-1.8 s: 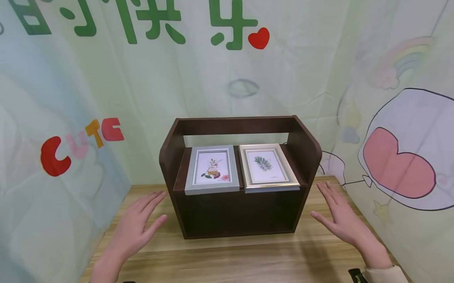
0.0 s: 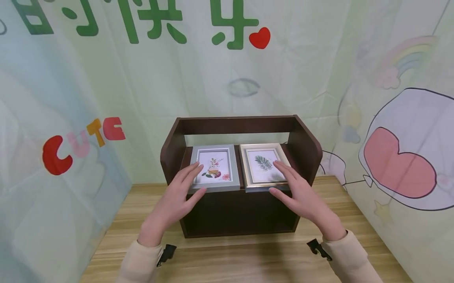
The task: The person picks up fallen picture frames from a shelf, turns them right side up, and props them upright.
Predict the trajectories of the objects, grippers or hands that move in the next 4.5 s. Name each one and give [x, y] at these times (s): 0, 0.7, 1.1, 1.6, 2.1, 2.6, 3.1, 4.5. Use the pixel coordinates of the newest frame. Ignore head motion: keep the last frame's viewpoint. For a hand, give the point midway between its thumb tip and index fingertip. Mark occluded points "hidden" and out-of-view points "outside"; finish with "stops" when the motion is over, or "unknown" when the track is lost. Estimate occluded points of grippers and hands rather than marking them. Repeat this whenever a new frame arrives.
grey picture frame with flower print: [214, 167] [214, 167] [214, 167] [214, 166] [213, 166] [214, 166] [213, 162] [214, 150]
left hand: [197, 179] [200, 166] [196, 163] [190, 162] [188, 161] [183, 161] [182, 160] [182, 152]
right hand: [262, 177] [235, 164] [227, 157] [222, 156] [222, 156] [223, 160] [226, 159] [228, 153]

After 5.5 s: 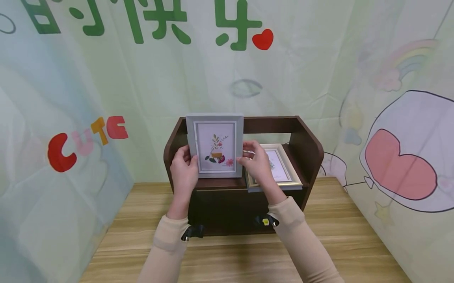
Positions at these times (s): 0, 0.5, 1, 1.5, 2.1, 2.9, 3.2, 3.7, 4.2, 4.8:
left hand: [186, 150] [186, 152] [188, 155] [189, 158] [193, 163] [199, 167] [201, 168] [205, 169] [207, 170] [209, 170]
right hand: [231, 151] [231, 151] [231, 150] [234, 147] [238, 145] [236, 137] [235, 133] [231, 126] [222, 118] [212, 119]

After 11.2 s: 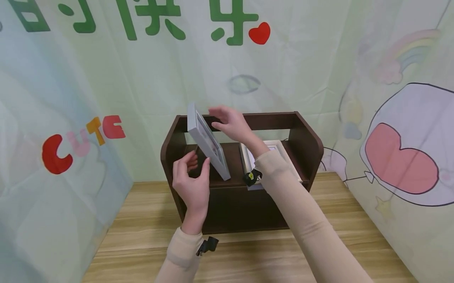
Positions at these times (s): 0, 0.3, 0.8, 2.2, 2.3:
left hand: [196, 155] [204, 155] [208, 159] [185, 155] [185, 155]
right hand: [202, 118] [202, 125] [201, 132] [213, 133] [215, 133]

